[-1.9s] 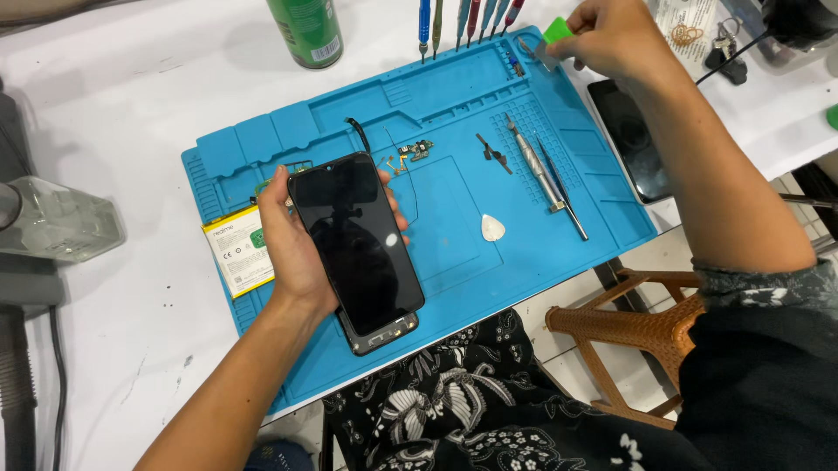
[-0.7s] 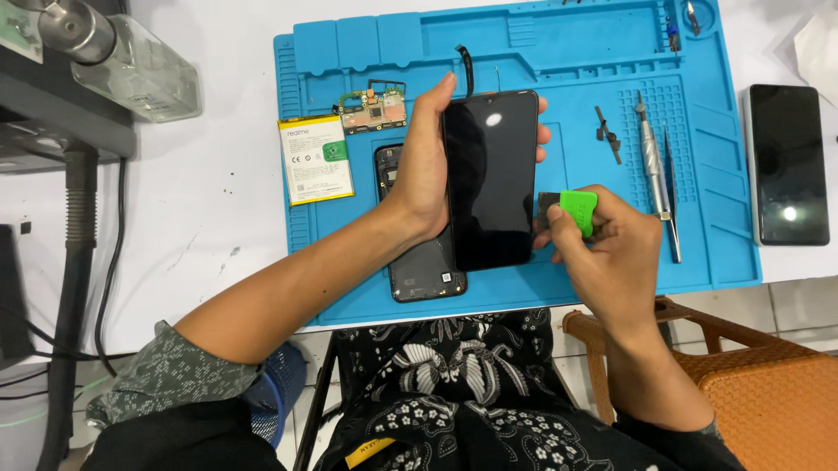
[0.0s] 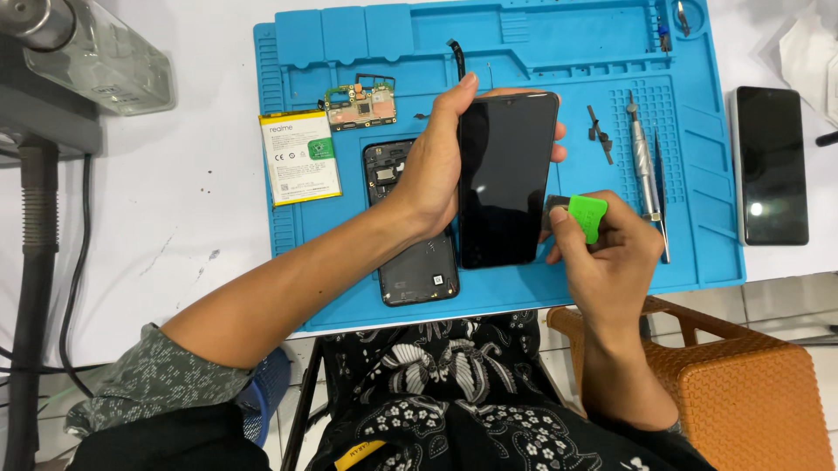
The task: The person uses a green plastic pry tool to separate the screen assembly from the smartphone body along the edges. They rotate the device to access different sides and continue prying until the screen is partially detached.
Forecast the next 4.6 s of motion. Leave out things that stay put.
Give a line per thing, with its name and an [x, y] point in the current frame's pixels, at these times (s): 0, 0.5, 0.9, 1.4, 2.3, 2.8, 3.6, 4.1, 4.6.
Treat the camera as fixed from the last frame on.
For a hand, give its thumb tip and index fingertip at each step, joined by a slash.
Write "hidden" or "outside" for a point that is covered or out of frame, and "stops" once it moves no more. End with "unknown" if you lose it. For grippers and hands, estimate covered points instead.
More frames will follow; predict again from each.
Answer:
black smartphone screen assembly: [505, 179] [499, 182] [498, 182] [497, 183] [494, 182] stops
green pry tool with metal blade: [581, 215] [573, 217] [571, 219] [567, 221] [573, 236] [569, 237] [561, 227] stops
left hand: [476, 76]/[552, 101] [463, 82]/[544, 103] [463, 82]/[543, 102] [465, 84]/[539, 103] [460, 86]/[536, 104] [458, 86]/[533, 103] [457, 86]/[527, 104] [454, 81]/[529, 89] [450, 83]/[527, 89]
right hand: [558, 207]/[557, 229] [553, 210]/[552, 234] [553, 213]/[552, 238] [546, 216]/[553, 233] [551, 231]/[550, 242] [548, 230]/[556, 248] [542, 220]/[547, 229] [544, 234]/[580, 267] [540, 220]/[544, 249]

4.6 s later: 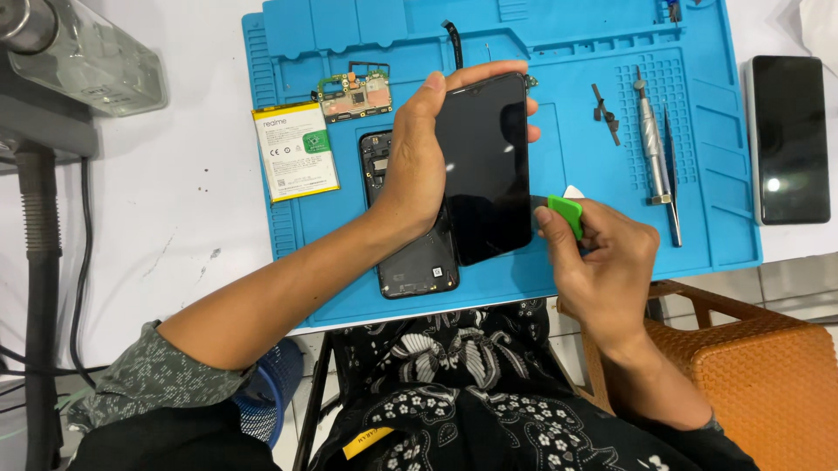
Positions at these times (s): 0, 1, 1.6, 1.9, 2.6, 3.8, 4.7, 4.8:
green pry tool with metal blade: [562, 212] [564, 184] [566, 181] [567, 195] [566, 214] [565, 166] [568, 171] [570, 174]
left hand: [440, 68]/[522, 71] [434, 71]/[519, 70] [438, 76]/[524, 68] [444, 83]/[530, 75] [447, 81]/[532, 76] [433, 74]/[515, 71] [453, 76]/[529, 74] [458, 80]/[529, 75]
right hand: [541, 208]/[547, 238] [542, 171]/[546, 229] [541, 173]/[580, 221] [542, 186]/[574, 229] [539, 209]/[583, 256] [536, 152]/[539, 188] [539, 165]/[571, 196] [540, 167]/[580, 202]

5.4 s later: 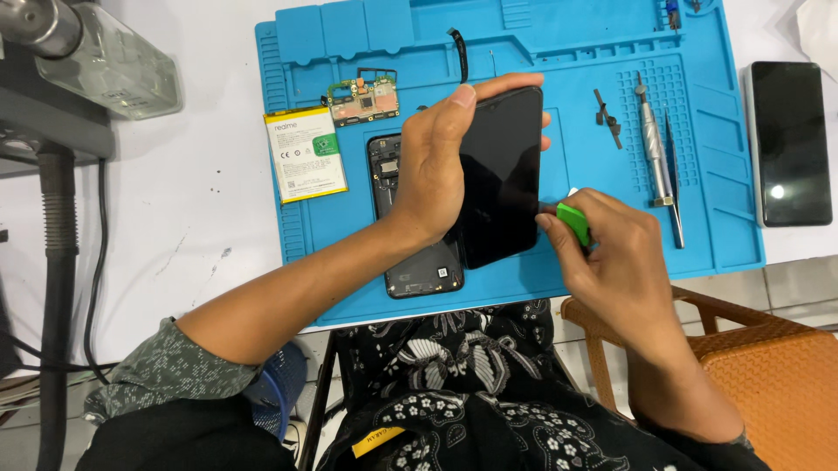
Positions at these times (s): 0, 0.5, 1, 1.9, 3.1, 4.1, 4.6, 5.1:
green pry tool with metal blade: [571, 220] [567, 189] [568, 169] [569, 155] [577, 128] [585, 116] [607, 128] [594, 164]
left hand: [465, 87]/[538, 82] [454, 79]/[524, 78] [455, 84]/[526, 80] [452, 87]/[523, 79] [463, 90]/[528, 86] [470, 98]/[532, 87] [491, 108]/[552, 91] [484, 100]/[551, 85]
right hand: [542, 215]/[556, 237] [539, 173]/[554, 206] [540, 151]/[550, 183] [544, 152]/[587, 196] [548, 121]/[543, 134] [554, 108]/[550, 121] [567, 122]/[583, 154] [558, 156]/[590, 198]

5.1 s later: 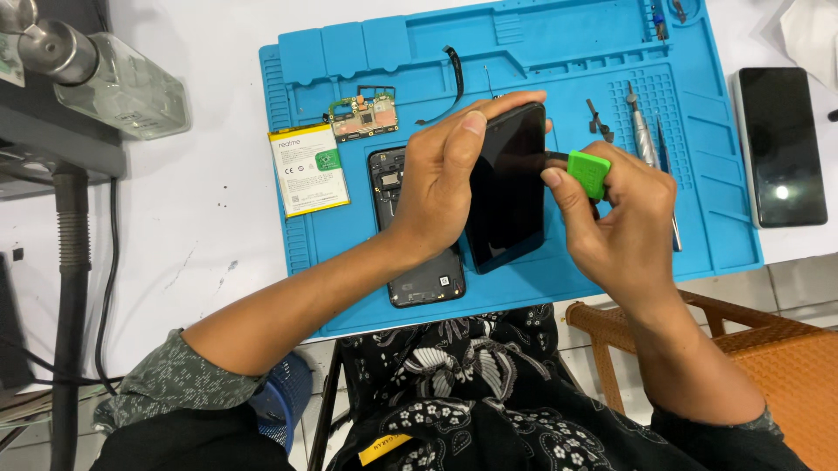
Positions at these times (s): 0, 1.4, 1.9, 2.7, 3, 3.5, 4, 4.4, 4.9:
green pry tool with metal blade: [585, 171] [574, 203] [571, 196] [573, 222] [572, 227] [571, 224] [570, 229] stops
right hand: [550, 164]/[582, 204] [540, 207]/[580, 235] [539, 213]/[542, 224] [537, 217]/[567, 247] [537, 227]/[579, 252] [543, 220]/[547, 236] [537, 227]/[554, 244] [537, 235]/[543, 247] [539, 236]/[549, 251]

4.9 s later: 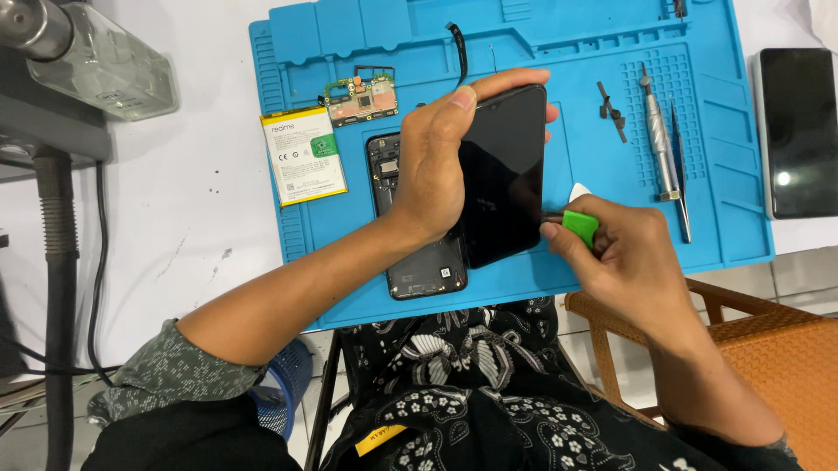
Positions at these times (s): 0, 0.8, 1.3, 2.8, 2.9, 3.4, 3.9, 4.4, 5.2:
green pry tool with metal blade: [577, 226] [576, 194] [579, 186] [571, 196] [571, 190] [576, 173] [573, 169] [575, 178] [575, 158]
left hand: [470, 91]/[543, 78] [458, 90]/[530, 78] [460, 94]/[534, 81] [454, 92]/[524, 76] [453, 91]/[523, 78] [460, 90]/[533, 79] [466, 90]/[539, 82] [460, 92]/[534, 84] [473, 98]/[545, 91]
right hand: [545, 228]/[555, 245] [541, 183]/[548, 210] [543, 180]/[555, 204] [542, 192]/[571, 229] [543, 183]/[570, 222] [541, 186]/[551, 200] [542, 187]/[547, 199] [542, 171]/[551, 200] [545, 177]/[559, 194]

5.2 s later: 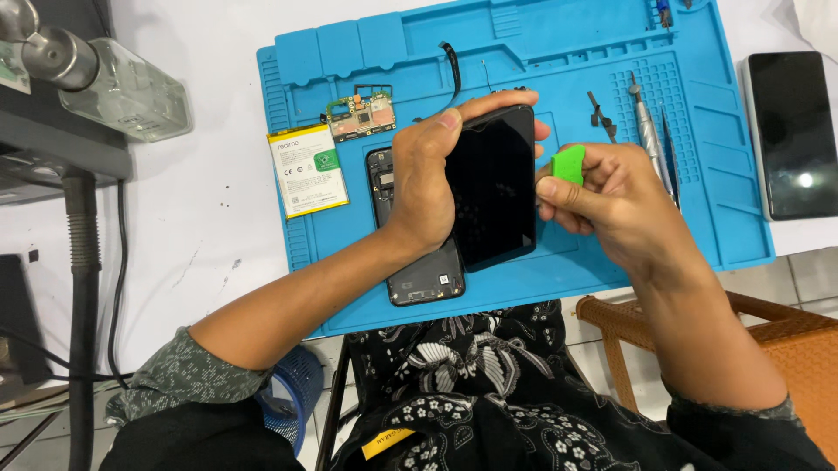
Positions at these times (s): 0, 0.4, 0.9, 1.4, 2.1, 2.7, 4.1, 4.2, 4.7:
black smartphone screen assembly: [494, 187] [489, 185] [491, 185] [493, 186] [497, 189] [497, 191] [503, 198] stops
green pry tool with metal blade: [566, 165] [569, 185] [569, 173] [573, 156] [581, 154] [582, 146] [603, 140] [603, 134] [611, 151]
left hand: [457, 112]/[529, 103] [448, 111]/[522, 96] [451, 110]/[521, 98] [453, 111]/[521, 100] [463, 113]/[530, 107] [462, 119]/[527, 113] [474, 131]/[547, 124] [477, 131]/[548, 127] [481, 130]/[555, 126]
right hand: [538, 184]/[552, 199] [545, 192]/[562, 205] [542, 172]/[550, 192] [542, 153]/[550, 171] [542, 156]/[557, 183] [545, 138]/[552, 161] [557, 139]/[565, 161] [555, 145]/[575, 164] [561, 147]/[570, 169]

